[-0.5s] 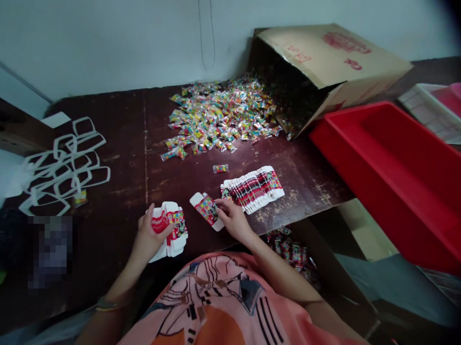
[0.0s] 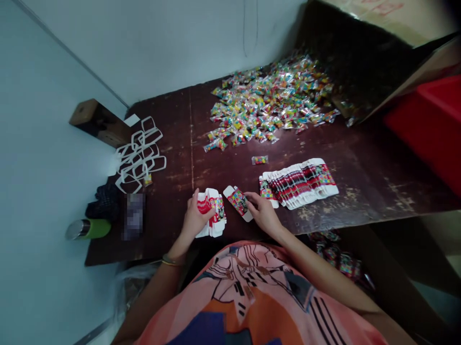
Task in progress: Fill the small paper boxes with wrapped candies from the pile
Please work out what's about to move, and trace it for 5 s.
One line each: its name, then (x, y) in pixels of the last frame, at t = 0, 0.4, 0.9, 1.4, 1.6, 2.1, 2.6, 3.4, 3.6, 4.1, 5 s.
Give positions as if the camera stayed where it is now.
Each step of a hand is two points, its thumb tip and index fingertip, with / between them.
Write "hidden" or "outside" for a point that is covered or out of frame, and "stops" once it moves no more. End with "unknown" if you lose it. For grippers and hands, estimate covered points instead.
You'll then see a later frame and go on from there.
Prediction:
stack of flat printed paper boxes: (212, 212) (211, 211) (219, 213) (218, 212) (217, 211) (216, 213) (204, 214) (212, 218) (208, 220) (220, 211) (209, 185)
small colorful paper box: (238, 202) (240, 202) (247, 199) (345, 182) (347, 178) (328, 180) stops
left hand: (213, 208)/(199, 190) (213, 208)/(194, 190) (214, 223)/(226, 196) (214, 221)/(226, 195) (214, 221)/(225, 195) (212, 221)/(224, 195) (188, 230)/(188, 221) (195, 216)/(193, 205) (201, 215)/(212, 210) (206, 209)/(208, 220) (210, 201)/(205, 185)
right hand: (247, 203)/(242, 195) (249, 202)/(246, 197) (259, 202)/(256, 195) (355, 160)/(352, 161) (343, 158)/(342, 163) (304, 156)/(302, 154) (214, 221)/(205, 190) (211, 211)/(212, 210) (210, 215)/(210, 210) (237, 197)/(237, 186) (223, 187)/(223, 174)

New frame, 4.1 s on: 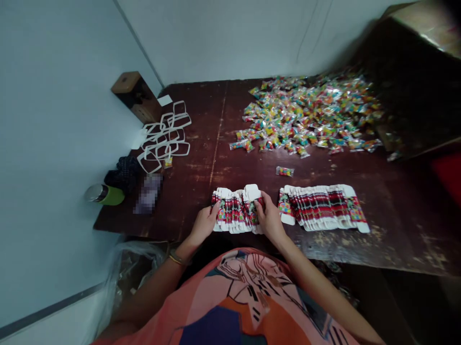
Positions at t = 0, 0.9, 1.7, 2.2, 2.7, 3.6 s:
stack of flat printed paper boxes: (237, 211) (232, 183) (245, 185) stops
small colorful paper box: (355, 209) (355, 209) (364, 208) (284, 208) (276, 233) (272, 249)
left hand: (223, 205)/(221, 216) (227, 198)/(227, 181) (274, 215)/(284, 209) (287, 218)/(288, 213) (289, 242)/(282, 234) (271, 234)/(273, 225)
right hand: (257, 202)/(258, 190) (245, 188)/(247, 175) (373, 202)/(368, 207) (306, 211)/(302, 204) (285, 234)/(286, 236) (279, 238)/(274, 239)

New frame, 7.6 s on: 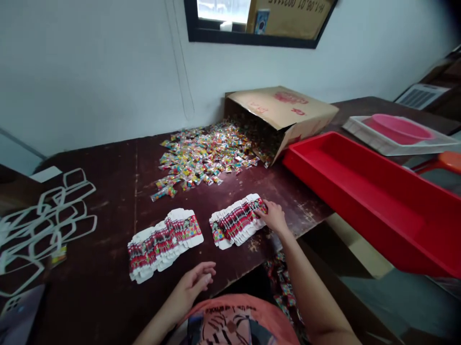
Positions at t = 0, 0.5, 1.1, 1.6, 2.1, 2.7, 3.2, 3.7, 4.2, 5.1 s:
small colorful paper box: (259, 207) (231, 241) (221, 265) (215, 282) (210, 294) (198, 301) (166, 303) (194, 264) (188, 289) (196, 281)
wrapped candy: hidden hidden hidden hidden hidden hidden (215, 179) (200, 236) hidden hidden
left hand: (211, 273)/(216, 265) (218, 258)/(218, 242) (224, 275)/(222, 267) (223, 272)/(216, 269) (209, 285)/(207, 265) (199, 298)/(200, 264) (154, 319)/(167, 302) (202, 276)/(201, 253) (199, 302)/(201, 284) (195, 279)/(203, 261)
right hand: (257, 209)/(261, 200) (241, 232)/(239, 231) (219, 267)/(219, 260) (220, 271)/(220, 253) (214, 294)/(212, 285) (203, 297)/(191, 290) (216, 181)/(213, 176) (196, 247)/(203, 244) (194, 294)/(193, 288) (196, 266)/(192, 265)

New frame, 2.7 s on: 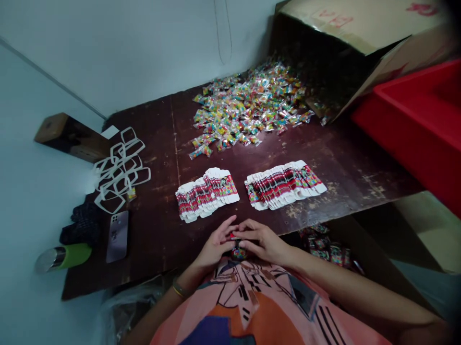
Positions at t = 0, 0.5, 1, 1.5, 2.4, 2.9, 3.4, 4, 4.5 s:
small colorful paper box: (238, 247) (210, 243) (233, 218) (229, 237) (237, 232) (240, 229) (324, 177) hidden hidden
wrapped candy: hidden (253, 138) (239, 195) hidden hidden hidden hidden hidden hidden
left hand: (238, 244)/(237, 219) (202, 251)/(211, 242) (240, 229)/(238, 210) (238, 247)/(239, 235) (235, 230)/(240, 217) (241, 222)/(245, 213) (241, 229)/(245, 222) (236, 227)/(240, 221) (232, 228)/(237, 223)
right hand: (242, 245)/(231, 237) (254, 140)/(250, 134) (235, 204)/(241, 203) (234, 242)/(232, 236) (235, 220)/(231, 218) (243, 220)/(236, 214) (286, 173)/(283, 166) unknown

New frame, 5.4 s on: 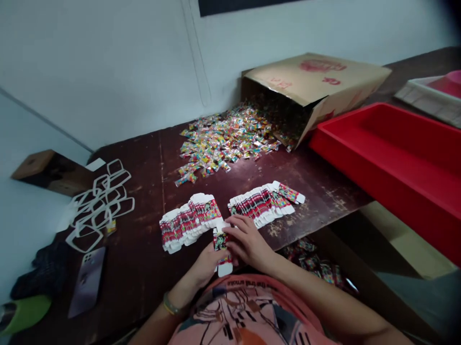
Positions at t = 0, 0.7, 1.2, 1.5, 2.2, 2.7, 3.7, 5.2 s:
small colorful paper box: (223, 251) (226, 267) (230, 262) (230, 269) (220, 274) (191, 260) (211, 248) (237, 244)
left hand: (232, 253)/(232, 248) (235, 270)/(235, 266) (231, 259)/(222, 262) (227, 257)/(228, 265) (221, 271)/(221, 244) (193, 267)/(196, 252) (204, 238)/(218, 242) (227, 245)/(233, 233)
right hand: (232, 243)/(224, 233) (231, 261)/(232, 262) (236, 247)/(233, 238) (231, 261)/(228, 256) (221, 277)/(211, 273) (218, 172)/(218, 173) (219, 235)/(219, 231) (239, 229)/(232, 229)

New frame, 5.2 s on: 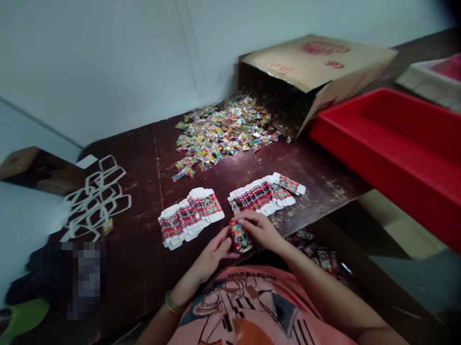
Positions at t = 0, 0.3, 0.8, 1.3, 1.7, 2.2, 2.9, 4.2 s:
small colorful paper box: (290, 184) (292, 183) (245, 218) (254, 243) (255, 243) (245, 261) (227, 265) (205, 245)
left hand: (231, 238)/(235, 226) (235, 245)/(240, 238) (237, 233)/(237, 220) unknown
right hand: (243, 221)/(235, 221) (297, 198)/(292, 194) (269, 214)/(269, 203) (251, 244)/(253, 237) (260, 236)/(258, 225) (247, 253)/(244, 250) (229, 261)/(219, 254) (209, 199)/(206, 190)

